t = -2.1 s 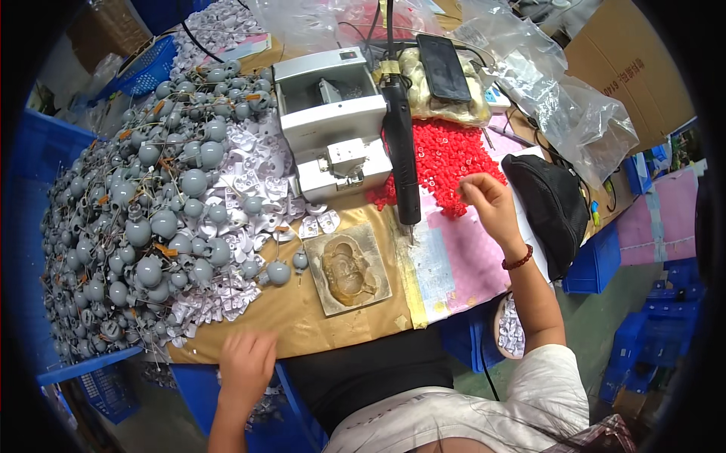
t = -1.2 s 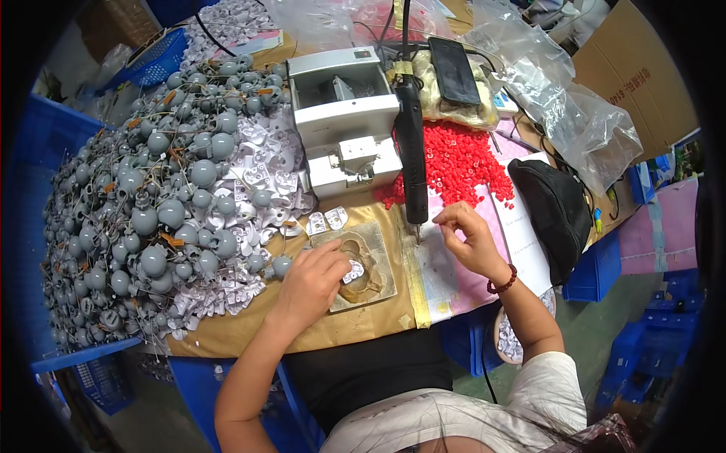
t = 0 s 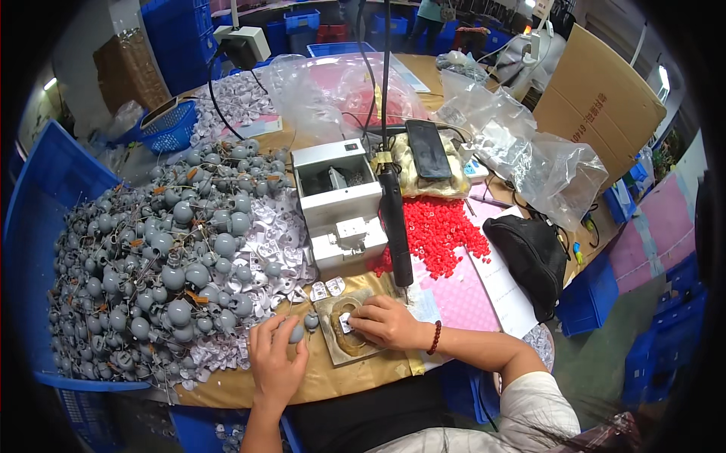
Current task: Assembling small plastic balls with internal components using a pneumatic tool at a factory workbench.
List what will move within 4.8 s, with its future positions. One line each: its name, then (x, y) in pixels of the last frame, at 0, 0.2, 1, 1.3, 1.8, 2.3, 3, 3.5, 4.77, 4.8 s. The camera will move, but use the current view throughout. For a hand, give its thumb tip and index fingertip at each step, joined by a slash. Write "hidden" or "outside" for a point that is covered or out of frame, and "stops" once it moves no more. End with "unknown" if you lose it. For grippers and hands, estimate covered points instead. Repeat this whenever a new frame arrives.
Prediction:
grey plastic balls on string: (297, 332) (293, 344) (301, 363) (312, 378) (361, 395) (328, 358) (342, 360) (325, 348) (341, 323) (341, 324)
left hand: (296, 344)/(293, 321) (296, 355)/(290, 331) (305, 379)/(292, 355) (317, 396)/(304, 369) (361, 414)/(357, 384) (331, 367)/(318, 345) (344, 371)/(338, 349) (335, 361)/(331, 338) (347, 345)/(348, 325) (347, 345)/(348, 326)
right hand: (362, 333)/(351, 322) (361, 332)/(351, 323) (358, 330)/(351, 323) (360, 331)/(353, 325) (365, 341)/(352, 315) (366, 341)/(358, 332) (366, 332)/(350, 323) (370, 336)/(358, 325) (370, 310)/(364, 294) (366, 313)/(361, 300)

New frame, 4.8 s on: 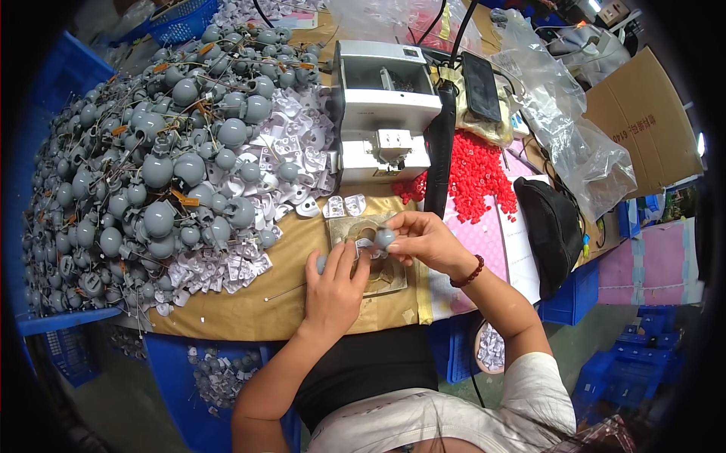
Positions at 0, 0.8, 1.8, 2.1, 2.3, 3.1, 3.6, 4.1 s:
black powered screwdriver: (440, 151) (440, 151) (446, 63) (438, 102) (446, 151) (448, 192) (454, 241) (471, 143)
grey plastic balls on string: (353, 251) (368, 240) (370, 238) hidden hidden hidden hidden (366, 236)
left hand: (356, 277)/(362, 255) (364, 261)/(366, 237) (363, 258)/(364, 239) (363, 258)/(364, 238) (362, 258)/(362, 240) (361, 259)/(360, 245) (366, 257)/(362, 240) (366, 256)/(358, 234)
right hand: (389, 244)/(384, 228) (386, 230)/(394, 201) (390, 83)/(412, 63) (379, 152)/(398, 121) (368, 211)/(386, 176) (365, 244)/(391, 176) (367, 258)/(383, 211) (424, 167)/(437, 150)

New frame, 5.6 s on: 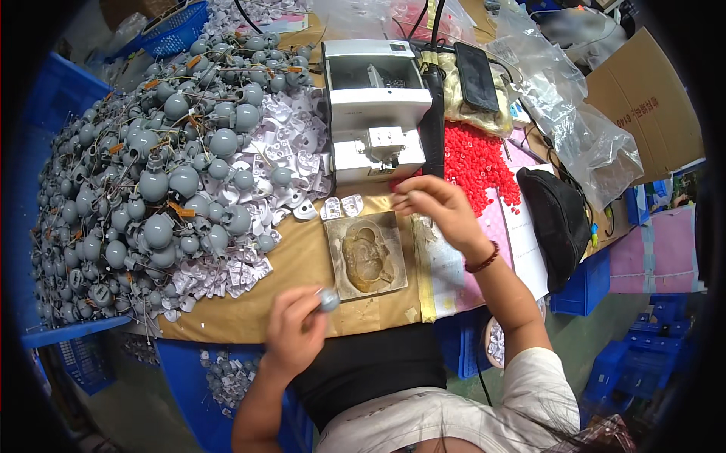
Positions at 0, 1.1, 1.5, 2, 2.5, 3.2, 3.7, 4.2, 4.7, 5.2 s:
small white plastic plate: (352, 205) (351, 196) (369, 261) (363, 251) stops
grey plastic balls on string: hidden hidden hidden hidden hidden hidden (302, 25) (373, 289) (404, 339) (384, 325)
tiny red plastic insert: hidden hidden (431, 233) (399, 241) (368, 250) stops
left hand: (321, 307)/(317, 293) (336, 210)/(346, 201) (366, 268)/(367, 250) (363, 259)/(352, 238) (280, 92)/(283, 82) (290, 65)/(293, 58) (250, 26)/(262, 18) (348, 262)/(375, 249) (380, 311)/(391, 283) (375, 351)/(378, 327)
right hand: (411, 197)/(397, 191) (461, 225)/(459, 219) (431, 239)/(431, 231) (376, 262)/(372, 252) (376, 260)/(368, 244) (391, 241)/(384, 229) (416, 219)/(410, 212) (401, 246)/(395, 206) (394, 309)/(373, 293) (394, 298)/(382, 291)

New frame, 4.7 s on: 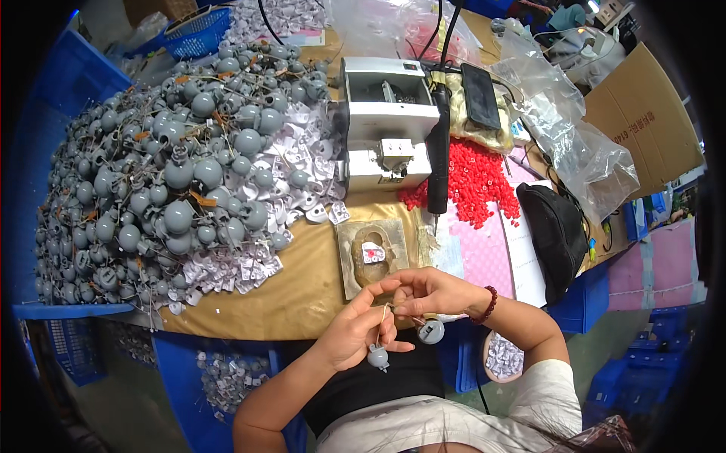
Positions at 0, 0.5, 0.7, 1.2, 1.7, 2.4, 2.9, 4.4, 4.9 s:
grey plastic balls on string: (406, 337) (388, 321) (376, 282) (366, 329) (349, 303) (342, 284) (331, 269) (371, 240) (375, 243)
left hand: (384, 309)/(395, 284) (379, 346)/(383, 323) (382, 324)/(370, 286) (378, 330)/(368, 310) (361, 310)/(363, 296) (350, 296)/(355, 280) (363, 288)/(371, 255) (362, 274)/(367, 260) (363, 275)/(367, 259)
right hand: (397, 309)/(377, 294) (398, 295)/(387, 288) (402, 319)/(388, 312) (402, 312)/(404, 301) (383, 262)/(378, 257) (395, 272)/(376, 257) (406, 269)/(382, 255) (362, 246)/(379, 231) (374, 253)/(386, 236)

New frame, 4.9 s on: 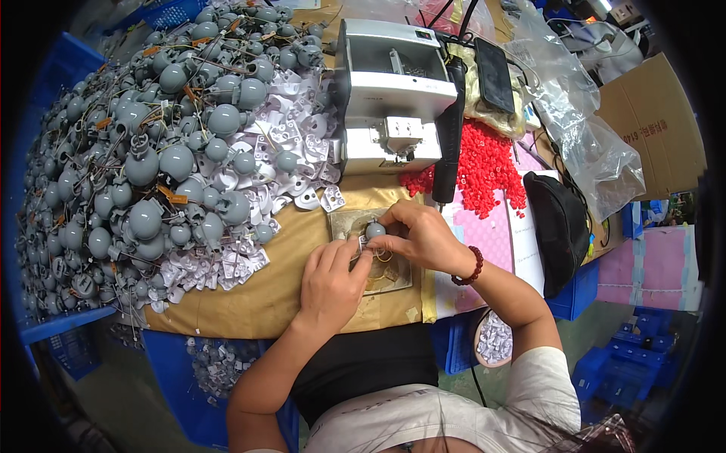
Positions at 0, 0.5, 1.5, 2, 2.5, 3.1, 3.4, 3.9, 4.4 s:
black powered screwdriver: (449, 131) (449, 131) (442, 58) (471, 168) (477, 225) (473, 196) (488, 129) (453, 128) (453, 128)
left hand: (359, 269)/(364, 253) (366, 256)/(371, 232) (366, 255)/(369, 233) (367, 253)/(366, 239) (366, 255)/(367, 235) (367, 255)/(364, 234) (368, 252)/(362, 227) (365, 256)/(363, 237) (365, 256)/(366, 237)
right hand: (373, 246)/(385, 226) (425, 172)/(449, 139) (392, 91)/(407, 60) (372, 226)/(386, 188) (371, 252)/(393, 192) (385, 226)/(407, 179) (460, 146)/(472, 135) (370, 221)/(366, 222) (372, 190)/(362, 194)

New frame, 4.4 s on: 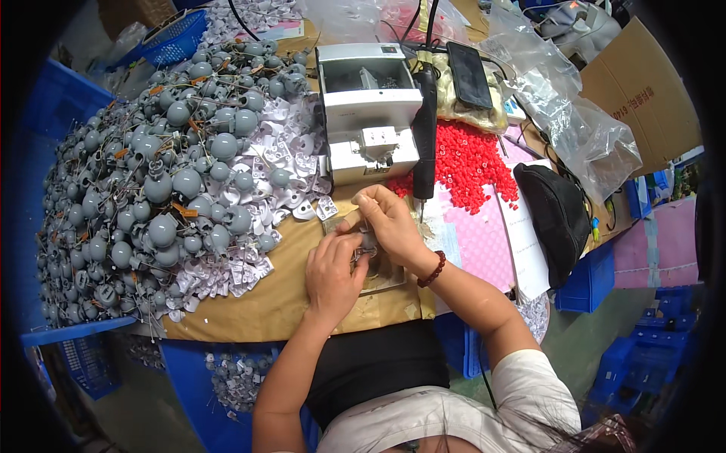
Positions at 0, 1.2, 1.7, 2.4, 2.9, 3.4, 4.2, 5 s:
small white plastic plate: (326, 207) (334, 224) (365, 249) stops
grey plastic balls on string: hidden hidden hidden hidden (308, 119) (348, 291) (352, 296) (366, 247)
left hand: (360, 258)/(358, 240) (318, 247)/(333, 235) (359, 262)/(360, 248) (294, 91)/(304, 79) (297, 85)/(298, 78) (358, 299)/(335, 303) (358, 297)/(356, 280) (355, 275)/(359, 251)
right hand: (358, 197)/(351, 202) (472, 217)/(476, 216) (439, 237)/(437, 230) (371, 264)/(366, 253) (382, 211)/(394, 170) (382, 277)/(373, 268) (379, 272)/(364, 254) (407, 242)/(408, 221)

